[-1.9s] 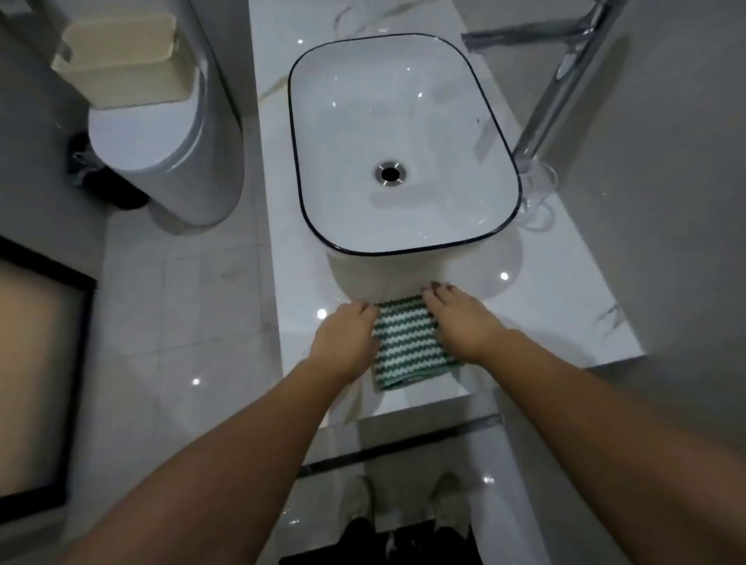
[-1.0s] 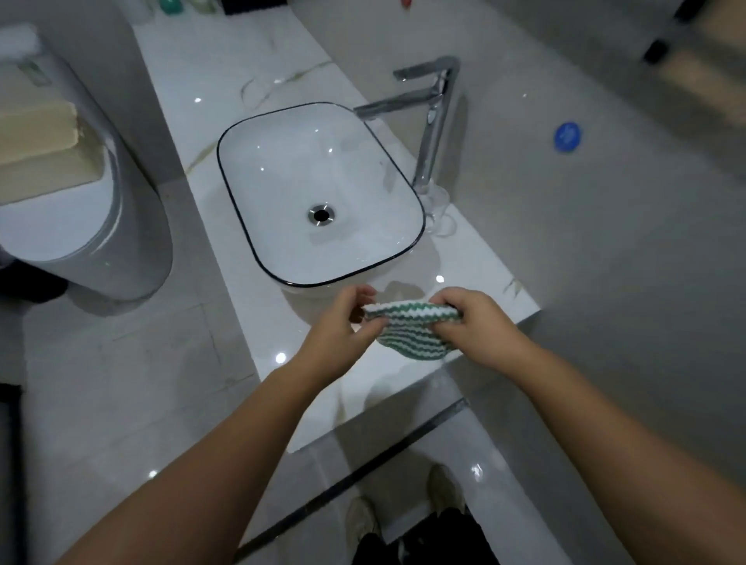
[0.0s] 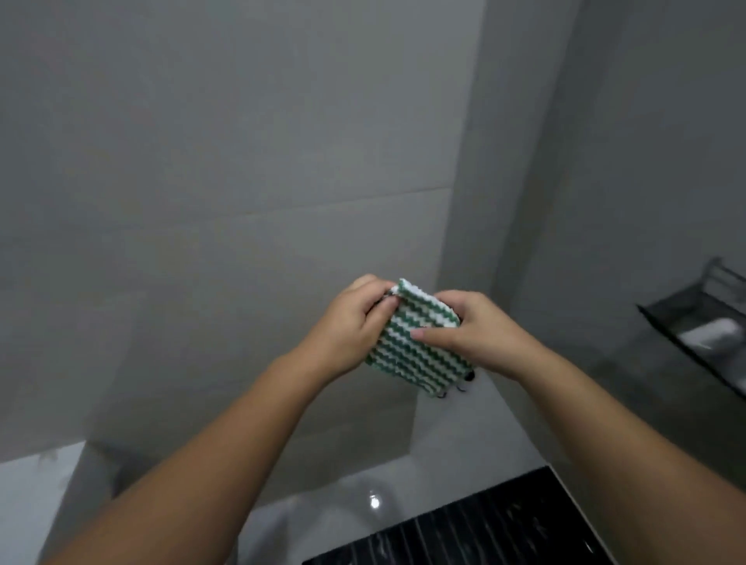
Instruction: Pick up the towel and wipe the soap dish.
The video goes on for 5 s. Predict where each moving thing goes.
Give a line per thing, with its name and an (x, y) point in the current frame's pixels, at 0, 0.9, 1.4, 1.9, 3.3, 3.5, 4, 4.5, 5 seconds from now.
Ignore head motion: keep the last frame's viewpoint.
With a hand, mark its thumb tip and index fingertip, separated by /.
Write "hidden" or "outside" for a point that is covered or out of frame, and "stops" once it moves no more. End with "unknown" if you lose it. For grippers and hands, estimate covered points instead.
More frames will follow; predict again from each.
green and white striped towel: (417, 338) outside outside outside outside outside outside outside outside
white soap dish with clear lid: (711, 337) (711, 337) (742, 337) (745, 339) (729, 239) (739, 246) (743, 261) outside outside
left hand: (391, 296)/(401, 300) (689, 298)/(693, 298) outside outside (718, 234)/(730, 223) (715, 238)/(730, 226) outside/(738, 262) outside/(745, 258) outside
right hand: (410, 336)/(414, 324) outside outside outside outside outside outside outside outside

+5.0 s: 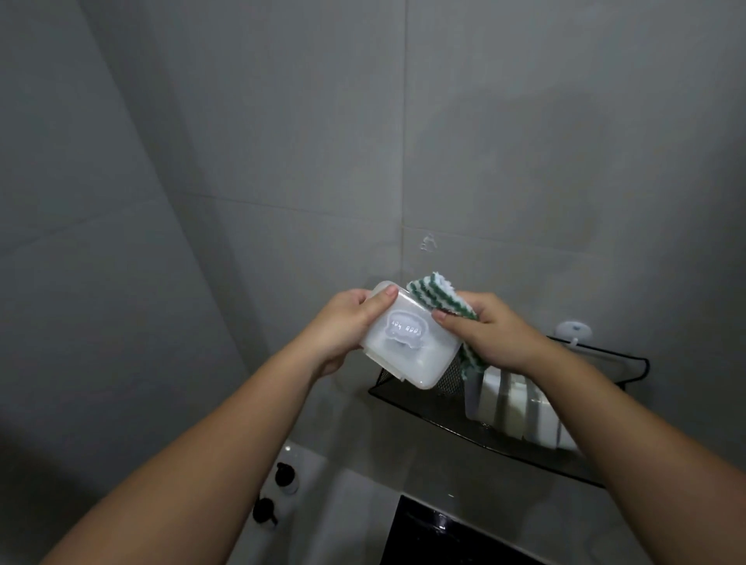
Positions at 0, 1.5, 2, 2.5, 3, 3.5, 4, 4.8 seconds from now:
green and white striped towel: (446, 305) (482, 316) (454, 325) (444, 340) (466, 338) (466, 336) (456, 281) (410, 344)
white soap dish with clear lid: (410, 337) (407, 317) (403, 322) (399, 335) (418, 322) (421, 316) (416, 325) (410, 326)
left hand: (398, 287)/(404, 308) (379, 286)/(383, 291) (397, 297)/(407, 319) (389, 313)/(404, 317) (331, 290)/(377, 302) (394, 326)/(384, 312) (391, 329)/(376, 304) (385, 333)/(372, 313)
right hand: (433, 316)/(423, 319) (483, 279)/(464, 294) (423, 327)/(433, 307) (414, 331)/(414, 319) (445, 322)/(442, 314) (447, 321)/(443, 312) (458, 313)/(442, 278) (433, 365)/(389, 347)

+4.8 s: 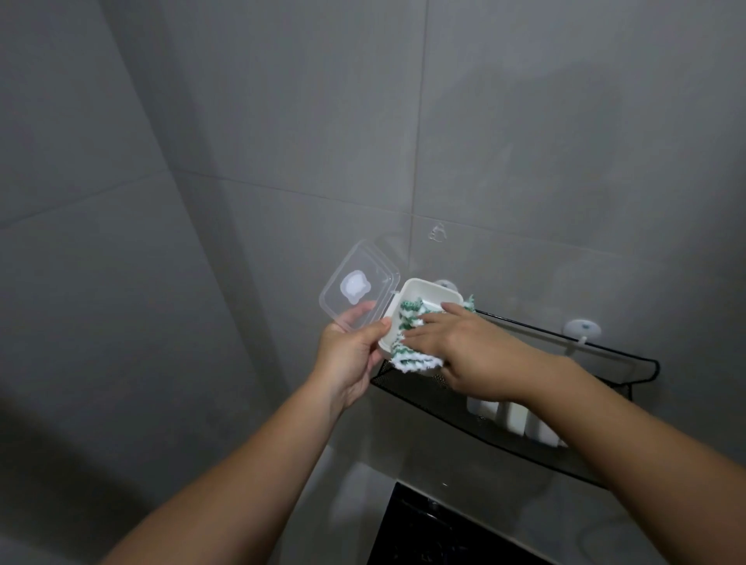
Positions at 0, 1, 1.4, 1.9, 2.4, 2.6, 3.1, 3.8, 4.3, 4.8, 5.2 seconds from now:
green and white striped towel: (417, 335) (455, 316) (476, 302) (466, 285) (400, 292) (390, 307) (418, 318) (456, 296) (424, 286) (409, 291) (438, 292)
white soap dish with clear lid: (417, 317) (418, 344) (416, 363) (401, 373) (405, 378) (401, 374) (405, 371) (407, 373) (421, 377) stops
left hand: (391, 323)/(379, 301) (395, 331)/(393, 316) (393, 332)/(404, 326) (371, 303)/(389, 312) (377, 298)/(397, 297) (367, 291)/(391, 295) (368, 290)/(393, 305) (373, 293)/(397, 309) (383, 294)/(408, 297) (374, 294)/(398, 298) (376, 290)/(400, 298)
right hand: (440, 358)/(395, 338) (473, 328)/(442, 311) (486, 288)/(466, 283) (470, 286)/(456, 263) (406, 338)/(402, 299) (400, 330)/(382, 311) (440, 332)/(427, 336) (469, 326)/(446, 313) (435, 309)/(430, 293) (431, 322)/(409, 303) (471, 312)/(446, 312)

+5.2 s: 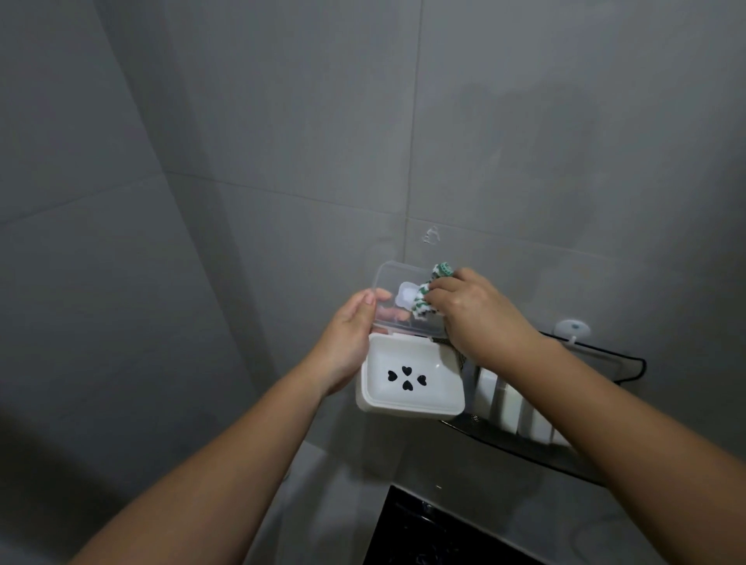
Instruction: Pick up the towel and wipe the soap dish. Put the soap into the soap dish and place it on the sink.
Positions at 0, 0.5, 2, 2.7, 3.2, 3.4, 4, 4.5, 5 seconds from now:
green and white striped towel: (430, 292) (425, 331) (390, 395) (388, 398) (373, 427) (373, 427) (373, 427) hidden hidden
white soap dish with clear lid: (410, 373) (403, 372) (325, 392) (328, 391) (295, 388) (256, 405) outside hidden hidden
left hand: (370, 290)/(393, 298) (367, 291)/(388, 297) (284, 329)/(306, 332) (290, 327)/(311, 329) (236, 323)/(263, 323) (183, 343)/(215, 338) outside unknown
right hand: (462, 312)/(438, 312) (436, 331)/(423, 333) (393, 425)/(402, 392) (391, 425)/(399, 375) (304, 331)/(311, 337) (259, 348)/(260, 358) outside unknown

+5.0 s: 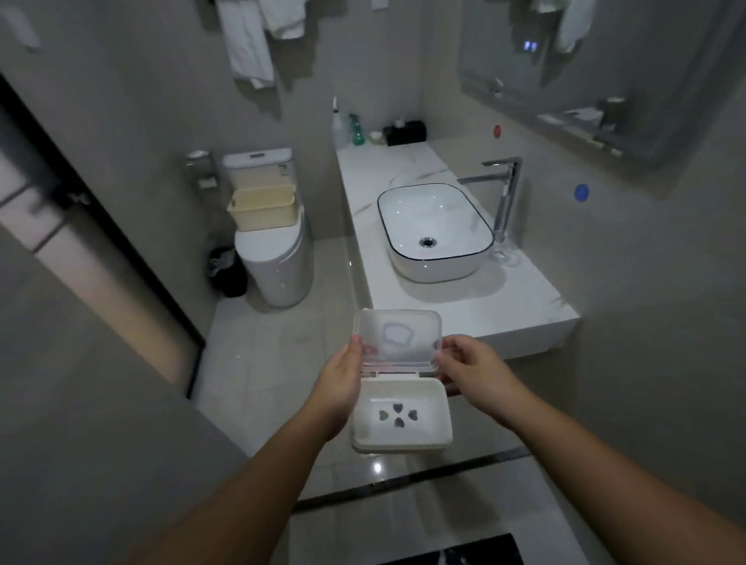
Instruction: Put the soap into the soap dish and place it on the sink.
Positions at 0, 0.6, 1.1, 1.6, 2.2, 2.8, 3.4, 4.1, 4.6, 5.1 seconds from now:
white soap dish with clear lid: (401, 410) (362, 313) (288, 260) (269, 225) (246, 199) (238, 200) (256, 232) (259, 238) stops
left hand: (355, 334)/(378, 354) (323, 287)/(326, 291) (258, 243)/(266, 241) (245, 212)/(252, 210) (223, 193)/(229, 198) (221, 195)/(226, 198) (240, 229)/(244, 234) (244, 237)/(248, 241) (233, 223)/(233, 223) (228, 200)/(228, 199)
right hand: (435, 355)/(429, 354) (372, 273)/(365, 271) (303, 234)/(300, 233) (284, 206)/(281, 205) (256, 184)/(254, 184) (249, 188)/(248, 190) (266, 221)/(261, 224) (266, 228)/(262, 231) (257, 209)/(255, 209) (254, 204)/(254, 202)

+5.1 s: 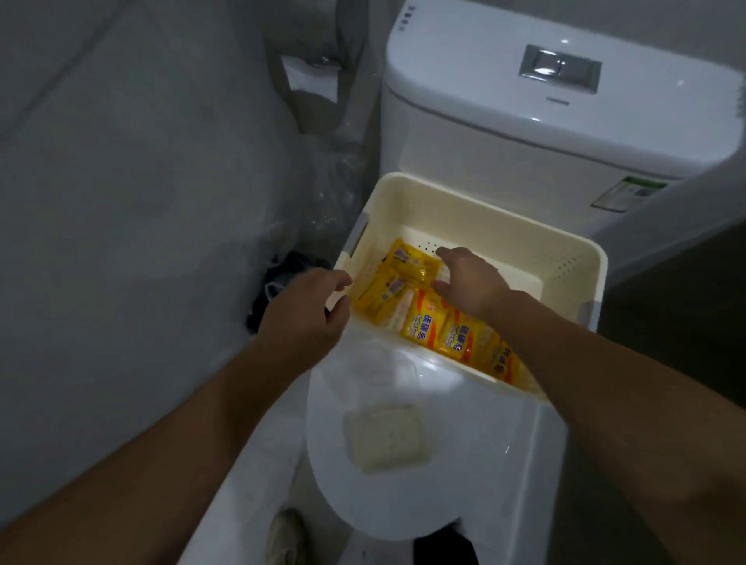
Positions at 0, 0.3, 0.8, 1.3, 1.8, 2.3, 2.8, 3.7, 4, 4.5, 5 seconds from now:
yellow wrapped soap bar: (413, 261) (408, 261) (424, 259) (433, 274) (356, 393) (385, 459) (396, 442) (392, 447) stops
left hand: (346, 293)/(348, 275) (359, 280)/(363, 270) (365, 272)/(371, 261) (422, 283)/(418, 250) (321, 374)/(324, 379) (362, 458)/(363, 446) (369, 437)/(366, 435) (342, 416)/(341, 383) (353, 434)/(351, 411) (365, 458)/(358, 437) (372, 448)/(364, 462)
right hand: (433, 281)/(438, 254) (409, 277)/(419, 252) (430, 274)/(438, 258) (439, 263)/(428, 275) (380, 384)/(400, 394) (411, 451)/(409, 455) (420, 435)/(427, 426) (420, 393)/(421, 361) (413, 411)/(413, 393) (424, 464)/(420, 444) (412, 444)/(424, 449)

